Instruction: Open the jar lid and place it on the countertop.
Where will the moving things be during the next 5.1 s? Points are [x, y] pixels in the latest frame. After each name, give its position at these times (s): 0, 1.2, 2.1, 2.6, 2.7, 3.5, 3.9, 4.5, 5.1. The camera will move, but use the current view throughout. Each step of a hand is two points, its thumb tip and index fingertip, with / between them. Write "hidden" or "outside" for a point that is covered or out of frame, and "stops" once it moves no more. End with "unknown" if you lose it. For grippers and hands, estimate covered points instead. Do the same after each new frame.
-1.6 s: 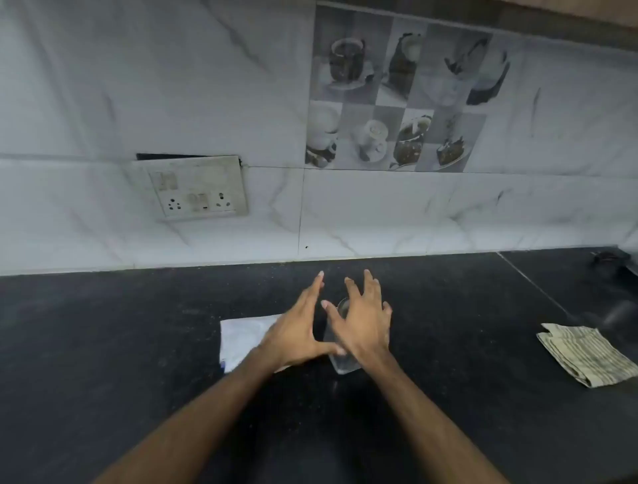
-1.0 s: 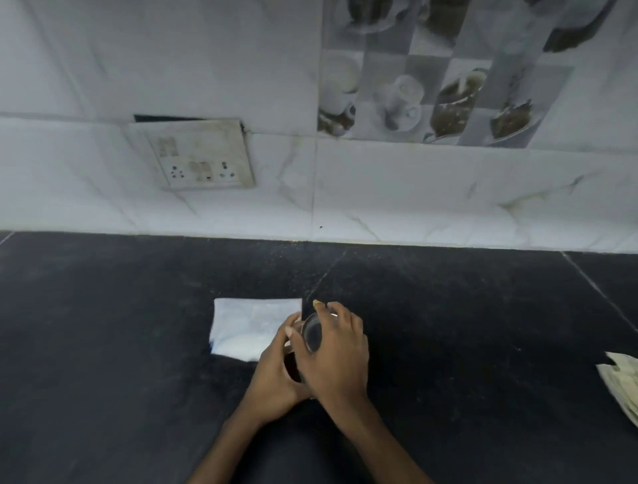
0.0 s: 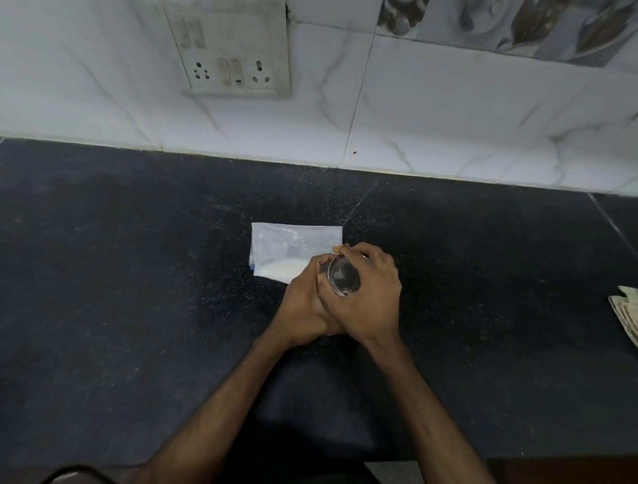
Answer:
round metal-rimmed jar lid: [347, 275] [345, 287] [337, 285] stops
left hand: [353, 323]/[337, 262] [343, 328]/[334, 262] [343, 321]/[331, 259] [338, 328]/[328, 261] stops
right hand: [321, 275]/[338, 250] [318, 300]/[338, 240] [319, 303]/[321, 252] [317, 296]/[338, 246] [321, 307]/[327, 246] [315, 301]/[328, 248] [319, 305]/[323, 242] [318, 307]/[312, 258] [321, 304]/[317, 253]

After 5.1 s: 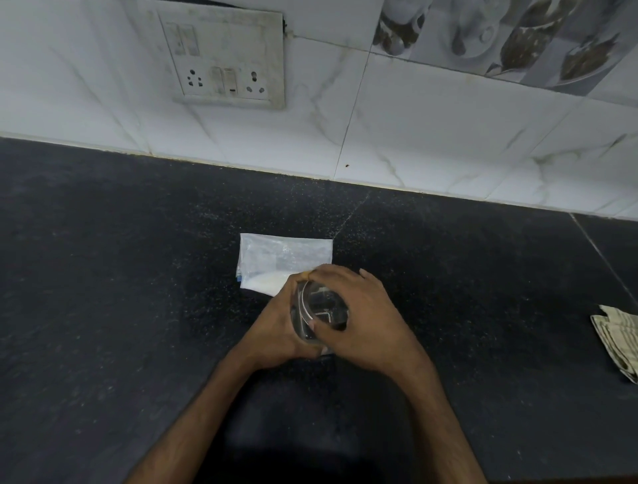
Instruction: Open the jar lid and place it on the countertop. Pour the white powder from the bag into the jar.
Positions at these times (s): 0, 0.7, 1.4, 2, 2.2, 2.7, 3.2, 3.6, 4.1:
round metal-rimmed jar lid: [326, 304] [325, 304] [325, 305] [326, 304] [325, 305] [326, 304] [329, 302] [394, 293] [380, 296]
left hand: [329, 346]/[322, 276] [328, 348]/[322, 275] [328, 348]/[320, 276] [329, 349]/[319, 277] [329, 349]/[320, 274] [328, 349]/[319, 275] [330, 346]/[322, 273] [326, 347]/[322, 279] [278, 272]/[266, 248]
right hand: [309, 322]/[307, 269] [307, 327]/[306, 259] [309, 327]/[308, 261] [308, 338]/[305, 257] [309, 331]/[306, 262] [312, 337]/[305, 251] [329, 325]/[294, 261] [370, 300]/[398, 308] [358, 312]/[380, 319]

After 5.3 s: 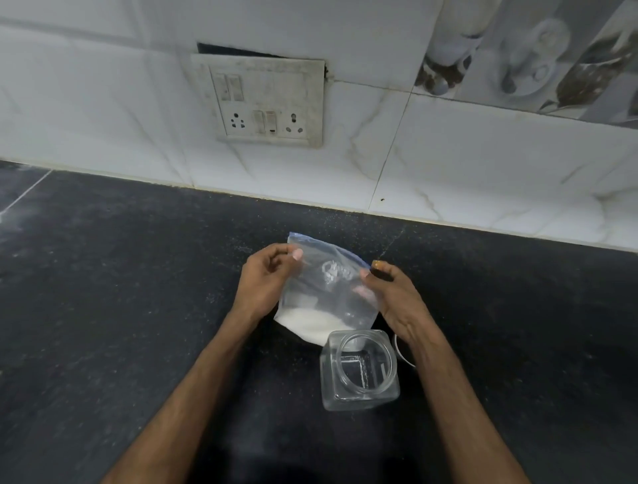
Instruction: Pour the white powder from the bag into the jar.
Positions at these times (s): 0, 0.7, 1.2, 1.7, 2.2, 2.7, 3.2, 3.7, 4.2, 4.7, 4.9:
zip bag of white powder: [324, 291] [254, 274] [256, 340] [258, 358] [277, 344] [293, 364] [299, 351] [275, 338] [311, 331] [325, 340] [328, 341]
left hand: [300, 254]/[300, 249] [263, 232]/[231, 193] [258, 259]/[219, 219] [258, 268]/[219, 232] [223, 330]/[264, 306] [206, 298]/[246, 302] [202, 290]/[239, 303] [181, 278]/[223, 289] [212, 252]/[234, 273] [225, 252]/[243, 271] [230, 254]/[248, 280]
right hand: [358, 276]/[364, 266] [292, 238]/[296, 209] [271, 281]/[283, 261] [253, 273]/[265, 270] [254, 284]/[251, 279] [377, 311]/[377, 307] [387, 311]/[382, 301] [355, 282]/[355, 280] [407, 310]/[407, 306] [396, 353]/[412, 317] [385, 359]/[403, 328]

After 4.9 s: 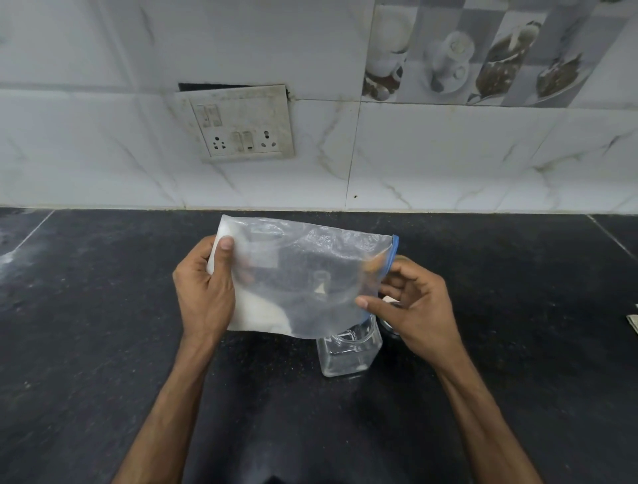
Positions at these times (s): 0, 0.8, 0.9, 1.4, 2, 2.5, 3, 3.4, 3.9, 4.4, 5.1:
zip bag of white powder: [303, 276] [308, 270] [308, 269] [312, 264] [320, 261] [322, 261] [324, 258] [328, 263] stops
left hand: [224, 234]/[241, 255] [232, 220]/[245, 227] [232, 220]/[246, 225] [244, 209]/[253, 216] [258, 202]/[264, 200] [261, 201]/[265, 199] [269, 201]/[270, 199] [279, 202]/[284, 198] [281, 201]/[285, 198] [284, 203]/[286, 186] [281, 207]/[280, 194]
right hand: [357, 300]/[365, 271] [352, 308]/[351, 300] [351, 307]/[351, 299] [353, 305]/[349, 299] [357, 305]/[354, 302] [358, 305]/[355, 304] [357, 304]/[355, 304] [359, 306]/[359, 298] [360, 306]/[361, 298] [365, 308]/[363, 301] [362, 309]/[362, 307]

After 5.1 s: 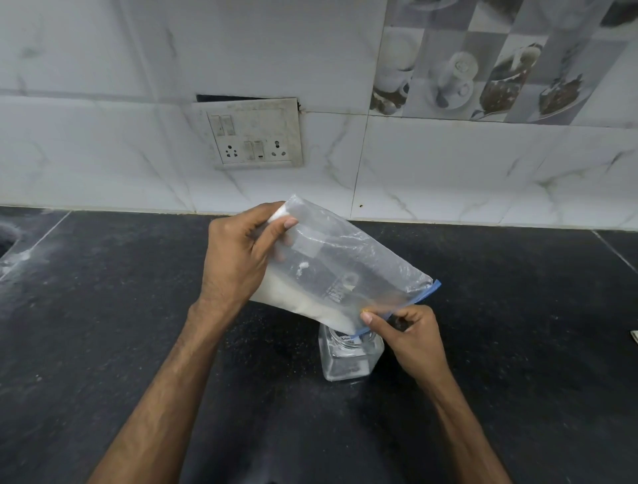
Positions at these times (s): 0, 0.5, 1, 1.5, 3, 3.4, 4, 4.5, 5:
left hand: [291, 212]/[290, 200] [291, 207]/[292, 192] [290, 207]/[290, 191] [293, 208]/[292, 190] [291, 207]/[290, 194] [302, 218]/[287, 190] [291, 211]/[283, 190] [300, 220]/[276, 189] [297, 220]/[286, 202]

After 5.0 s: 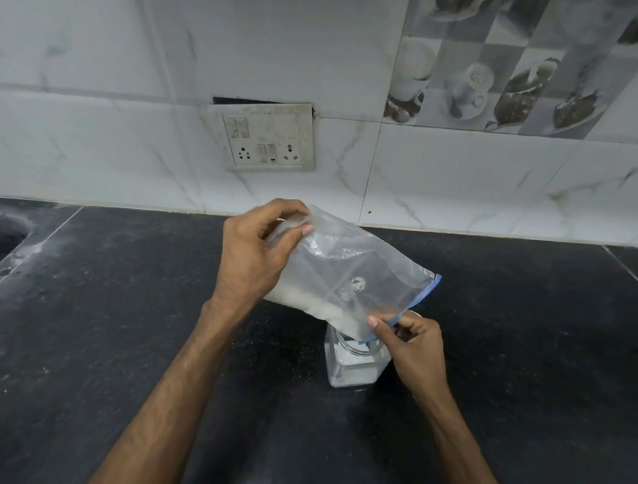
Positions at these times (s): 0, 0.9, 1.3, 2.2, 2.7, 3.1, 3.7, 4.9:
left hand: [311, 225]/[302, 207] [295, 210]/[286, 209] [303, 234]/[315, 209] [325, 235]/[292, 195] [317, 236]/[308, 214] [310, 234]/[305, 213] [299, 236]/[302, 225] [307, 240]/[304, 228]
right hand: [368, 320]/[369, 321] [372, 316]/[372, 318] [376, 317]/[377, 324] [375, 317]/[376, 321] [375, 319]/[378, 327] [374, 321]/[381, 337] stops

